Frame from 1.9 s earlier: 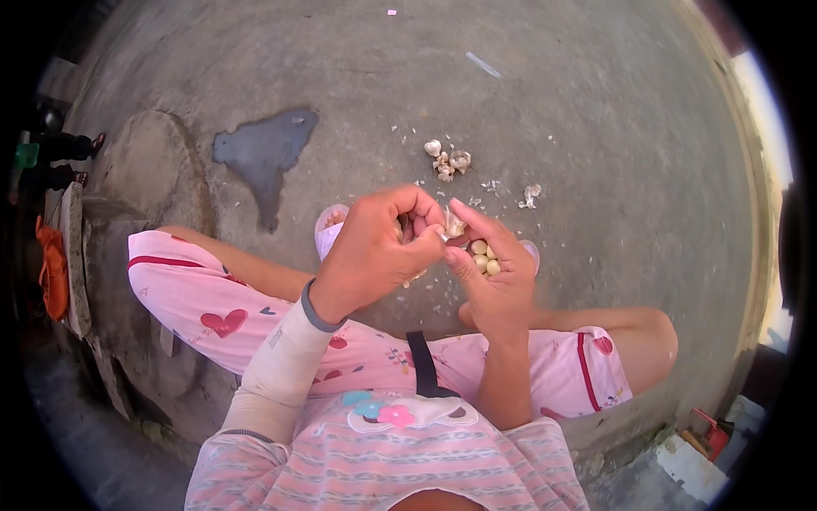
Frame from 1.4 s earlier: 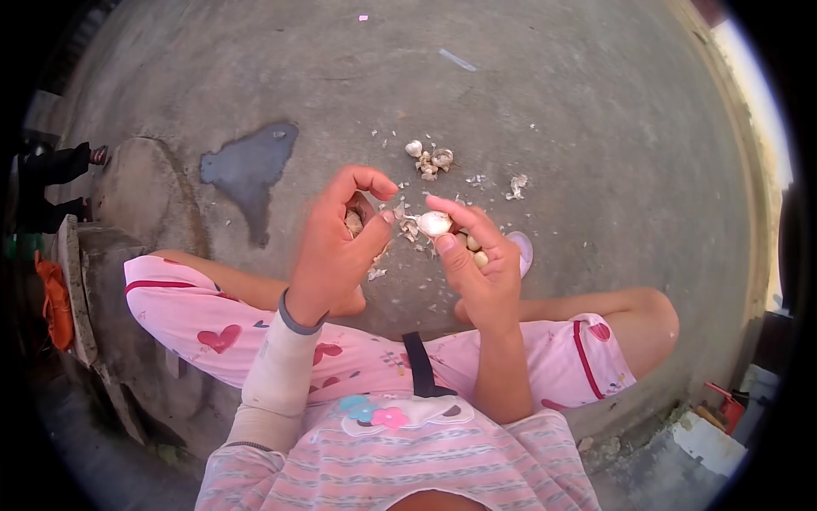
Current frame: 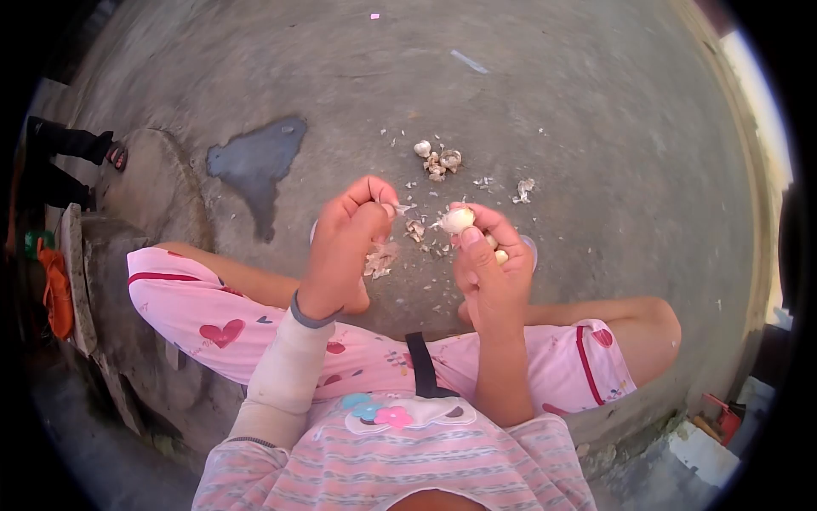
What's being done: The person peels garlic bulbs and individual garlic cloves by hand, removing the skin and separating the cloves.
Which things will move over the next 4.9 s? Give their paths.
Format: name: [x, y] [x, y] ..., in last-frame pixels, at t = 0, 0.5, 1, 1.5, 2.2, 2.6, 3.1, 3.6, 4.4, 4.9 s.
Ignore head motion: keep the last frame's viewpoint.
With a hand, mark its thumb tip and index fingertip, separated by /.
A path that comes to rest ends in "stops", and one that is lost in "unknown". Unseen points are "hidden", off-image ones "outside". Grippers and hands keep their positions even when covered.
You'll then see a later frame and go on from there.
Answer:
large garlic clove: [458, 220] [448, 227] [445, 236] [439, 238] [442, 239] [441, 226] [463, 220] [449, 232] [453, 229] [444, 239]
handful of peeled garlic cloves: [495, 249] [485, 258] [482, 261] [476, 262] [477, 268] [481, 253] [493, 251] [479, 264] [488, 253] [481, 260]
left hand: [388, 208]/[393, 215] [427, 232]/[428, 219] [417, 241]/[422, 231] [417, 232]/[410, 231] [420, 239]/[422, 230] [418, 231]/[418, 226] [394, 187]/[389, 197] [426, 238]/[426, 233] [429, 228]/[433, 219] [421, 237]/[425, 231]
right hand: [461, 234]/[455, 209] [453, 240]/[449, 211] [451, 250]/[446, 225] [448, 252]/[441, 225] [454, 249]/[445, 221] [448, 241]/[450, 208] [454, 236]/[459, 199] [448, 247]/[447, 205] [455, 237]/[471, 218] [446, 254]/[454, 235]

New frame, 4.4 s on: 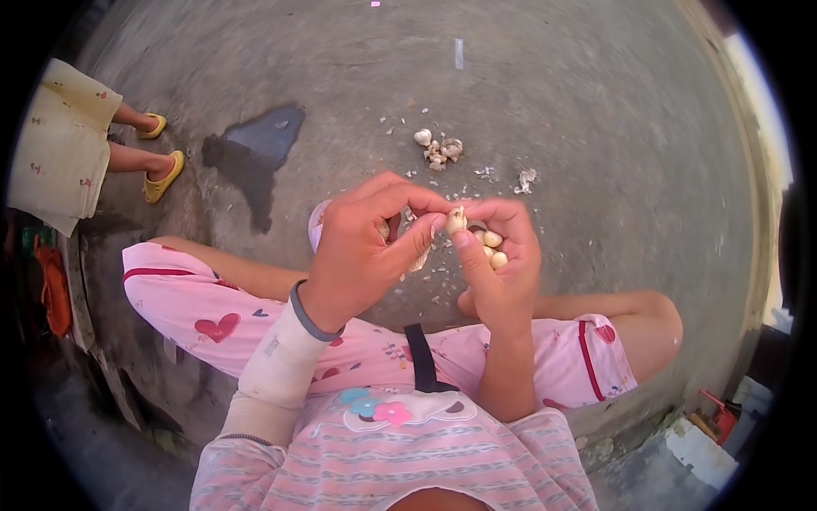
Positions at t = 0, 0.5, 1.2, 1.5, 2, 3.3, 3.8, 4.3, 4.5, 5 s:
large garlic clove: [456, 222] [446, 233] [462, 220] [457, 216] [448, 226] [392, 180] [390, 168] [396, 181] [417, 210] [395, 216]
handful of peeled garlic cloves: [492, 248] [484, 255] [511, 249] [495, 243] [489, 254] hidden hidden [472, 146] [435, 172] [465, 244]
unpeeled garlic piece: [383, 229] [383, 229] [383, 230] [383, 230] [381, 226] hidden hidden hidden hidden [347, 232]
left hand: [431, 221]/[435, 211] [422, 230]/[426, 224] [405, 198]/[391, 191] [434, 224]/[431, 214] [428, 227]/[428, 222] [386, 175]/[391, 175] [388, 169]/[388, 168] [392, 180]/[395, 175] [418, 212]/[419, 201] [393, 225]/[381, 203]
right hand: [458, 230]/[474, 210] [448, 248]/[456, 228] [481, 220]/[471, 206] [459, 225]/[461, 202] [451, 238]/[456, 212] [507, 176]/[508, 178] [502, 153]/[498, 151] [487, 131]/[483, 120] [451, 144]/[444, 141] [432, 222]/[410, 206]

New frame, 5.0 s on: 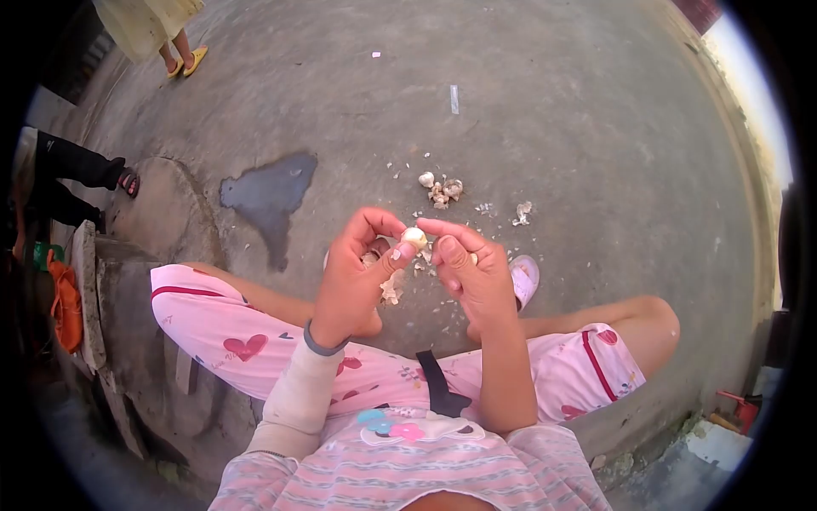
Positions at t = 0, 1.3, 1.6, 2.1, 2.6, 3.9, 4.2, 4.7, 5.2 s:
large garlic clove: [414, 238] [435, 235] [433, 239] [439, 232] [436, 236] [442, 235] stops
left hand: [413, 244]/[402, 228] [415, 247]/[415, 235] [405, 241]/[402, 244] [420, 244]/[419, 235] [415, 248]/[417, 238] [396, 223]/[394, 223] [420, 254]/[416, 241] [415, 256]/[414, 249] [396, 219]/[392, 223]
right hand: [444, 241]/[424, 231] [437, 247]/[436, 230] [438, 249]/[433, 234] [453, 238]/[440, 230] [449, 243]/[435, 237] [446, 247]/[448, 228] [443, 249]/[439, 232] [444, 249]/[441, 230] [454, 240]/[441, 225]

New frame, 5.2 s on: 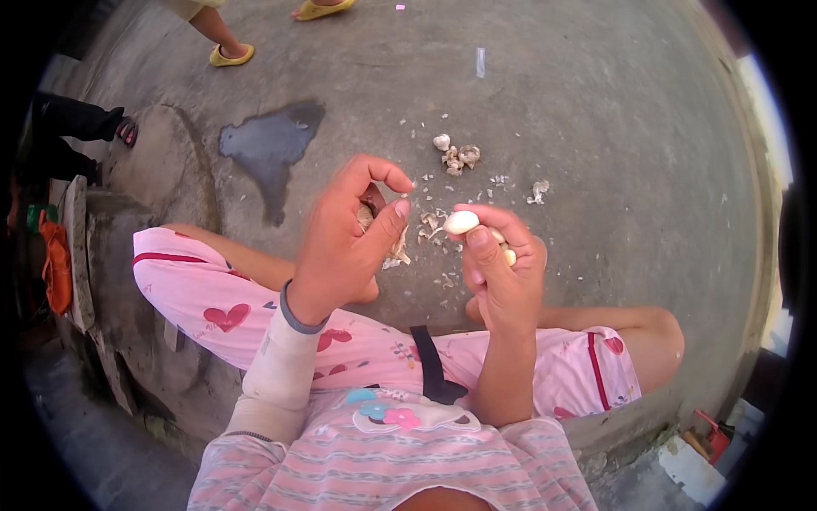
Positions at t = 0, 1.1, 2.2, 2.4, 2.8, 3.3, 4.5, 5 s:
large garlic clove: [461, 222] [447, 228] [453, 224] [442, 228] [464, 222] [469, 217] [450, 224] [460, 221]
handful of peeled garlic cloves: [504, 248] [475, 263] [482, 256] [473, 261] [500, 247] [511, 252] [480, 254] [492, 250]
unpeeled garlic piece: [365, 217] hidden hidden hidden hidden hidden [393, 227] [385, 237]
left hand: [407, 192]/[403, 196] [426, 235]/[425, 226] [425, 229]/[429, 218] [419, 230]/[416, 224] [407, 213]/[393, 210] [403, 205]/[399, 205] [432, 218]/[423, 219] [435, 234]/[437, 218]
right hand: [476, 226]/[461, 205] [446, 241]/[450, 204] [448, 239]/[459, 202] [443, 243]/[450, 208] [463, 237]/[465, 201] [478, 226]/[464, 194] [452, 241]/[457, 204] [458, 239]/[463, 199]

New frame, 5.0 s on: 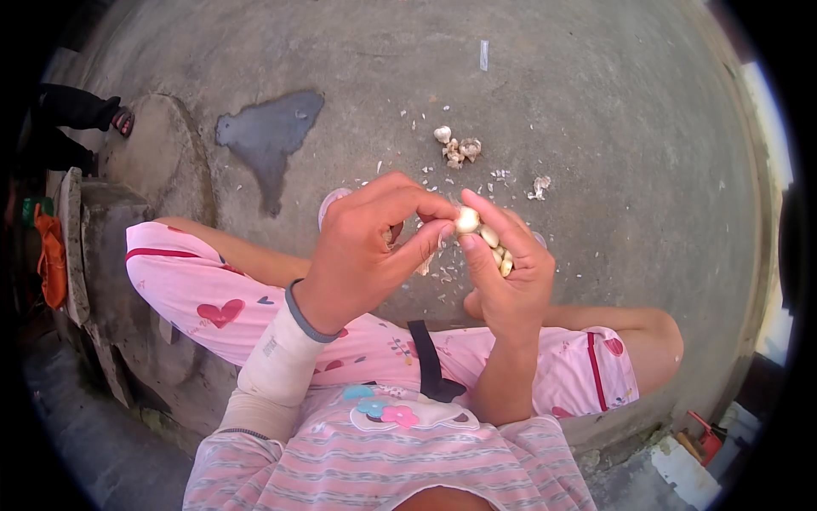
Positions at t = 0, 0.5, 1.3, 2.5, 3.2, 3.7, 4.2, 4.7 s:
unpeeled garlic piece: [387, 235] [384, 239] hidden [381, 226] [390, 231] [375, 223] hidden hidden
left hand: [440, 233]/[441, 215] [439, 233]/[444, 213] [435, 222]/[425, 216] [432, 231]/[429, 215] [433, 226]/[428, 214] [433, 208]/[421, 201] [409, 201]/[396, 199] [399, 190]/[388, 196]
right hand: [463, 238]/[469, 196] [475, 238]/[464, 197] [469, 237]/[451, 209] [459, 239]/[463, 206] [462, 231]/[465, 203] [466, 237]/[468, 205] [448, 238]/[458, 206] [457, 242]/[468, 219]

